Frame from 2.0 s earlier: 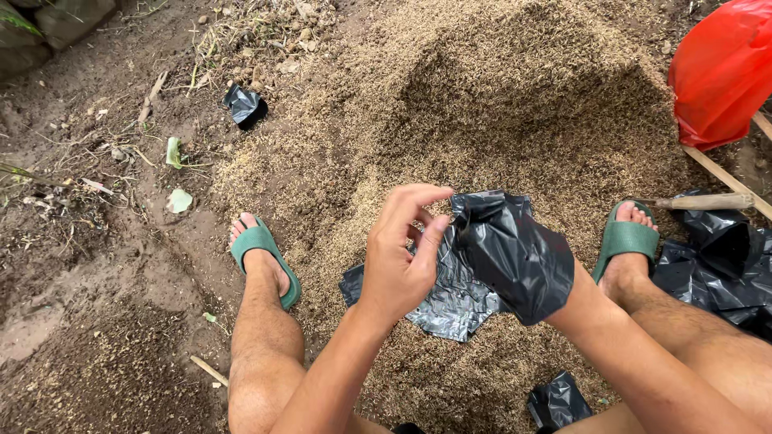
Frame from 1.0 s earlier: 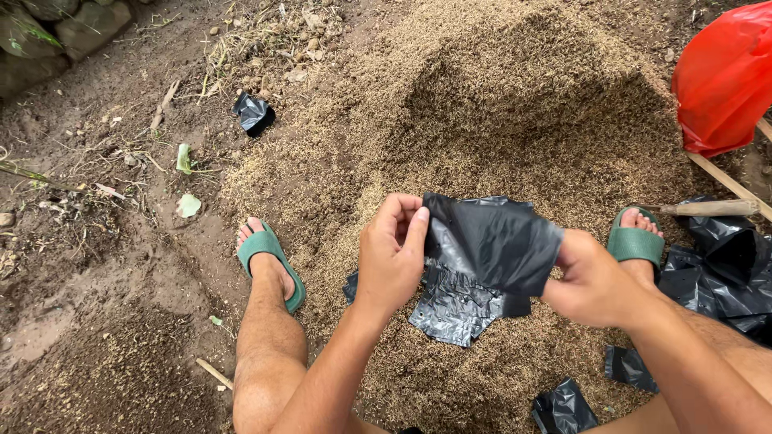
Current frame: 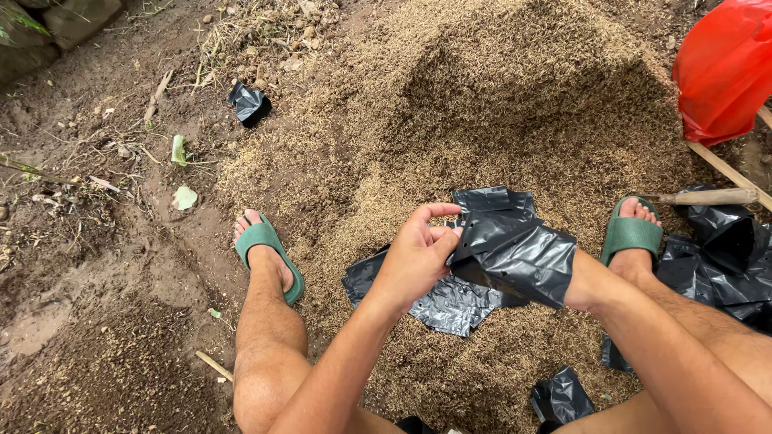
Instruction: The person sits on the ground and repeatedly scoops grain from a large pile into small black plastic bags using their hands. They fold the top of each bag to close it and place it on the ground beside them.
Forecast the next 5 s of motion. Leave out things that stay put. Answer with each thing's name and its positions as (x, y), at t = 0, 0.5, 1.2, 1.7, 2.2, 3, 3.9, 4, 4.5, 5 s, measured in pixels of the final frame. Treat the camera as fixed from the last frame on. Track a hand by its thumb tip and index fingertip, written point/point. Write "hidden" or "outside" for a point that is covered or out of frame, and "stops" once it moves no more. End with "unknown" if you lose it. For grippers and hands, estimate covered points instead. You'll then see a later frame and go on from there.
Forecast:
small black plastic bag: (513, 257) (519, 258) (681, 194) hidden hidden hidden hidden hidden hidden hidden
small black plastic bag: hidden hidden hidden hidden hidden hidden (488, 199) (490, 194) (475, 213) (468, 213)
left hand: (461, 230)/(459, 212) (467, 232)/(466, 207) (466, 237)/(465, 217) (466, 242)/(462, 218) (481, 227)/(468, 208) (478, 218)/(472, 206) (450, 209)/(440, 191) (445, 206)/(437, 190) (458, 219)/(450, 207) (452, 222)/(455, 222)
right hand: (506, 265)/(490, 248) (518, 273)/(498, 252) (701, 223)/(738, 202) (656, 219)/(682, 190) (490, 288)/(487, 260) (491, 252)/(502, 250) (527, 195)/(532, 163) (522, 190)/(532, 158) (498, 209)/(491, 201) (491, 208)/(487, 205)

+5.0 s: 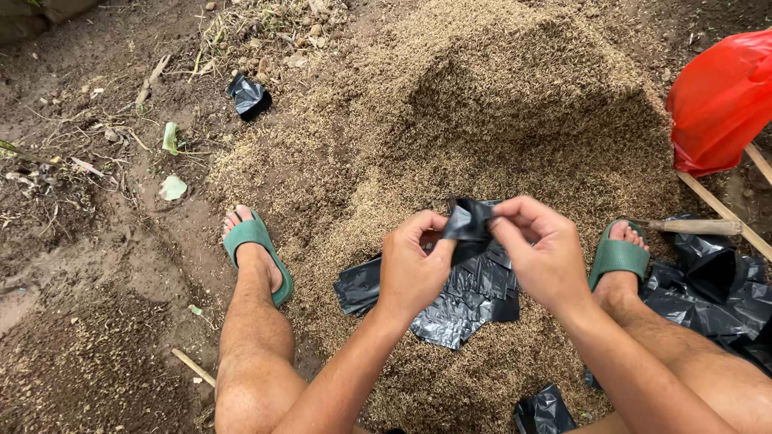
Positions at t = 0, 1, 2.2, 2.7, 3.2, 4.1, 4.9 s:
small black plastic bag: (468, 225) (479, 209) (481, 219) (475, 222) (473, 227) (486, 210) (524, 241)
left hand: (452, 234)/(455, 233) (424, 231)/(424, 213) (452, 230)/(449, 215) (431, 226)/(432, 214) (439, 235)/(437, 241) (482, 245)/(476, 219) (533, 310)/(549, 276)
right hand: (491, 222)/(488, 219) (528, 228)/(529, 202) (499, 219)/(501, 200) (508, 227)/(510, 194) (506, 239)/(497, 224) (487, 238)/(491, 229) (491, 250)/(492, 216)

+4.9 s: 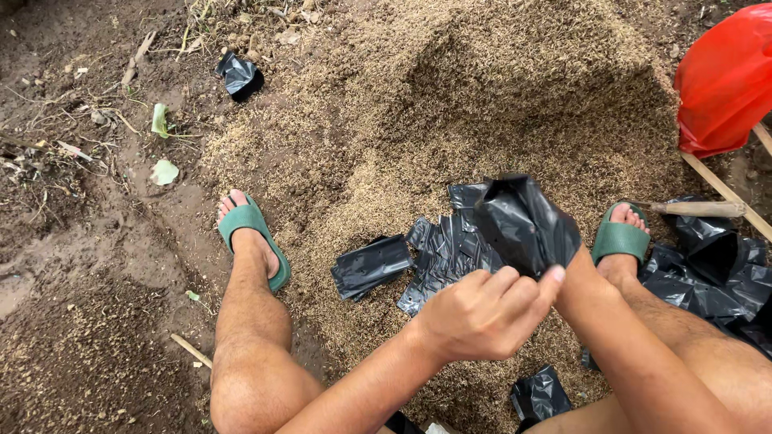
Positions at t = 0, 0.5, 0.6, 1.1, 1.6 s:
small black plastic bag: (526, 225) (521, 247) (510, 229) (511, 230) (516, 232)
left hand: (534, 296)/(552, 262) (468, 215)/(472, 206) (441, 196)/(441, 194) (455, 205)/(450, 235) (457, 206)/(447, 237)
right hand: (492, 234)/(492, 200) (498, 256)/(483, 225) (510, 255)/(492, 230) (525, 253)/(503, 227) (536, 246)/(517, 220)

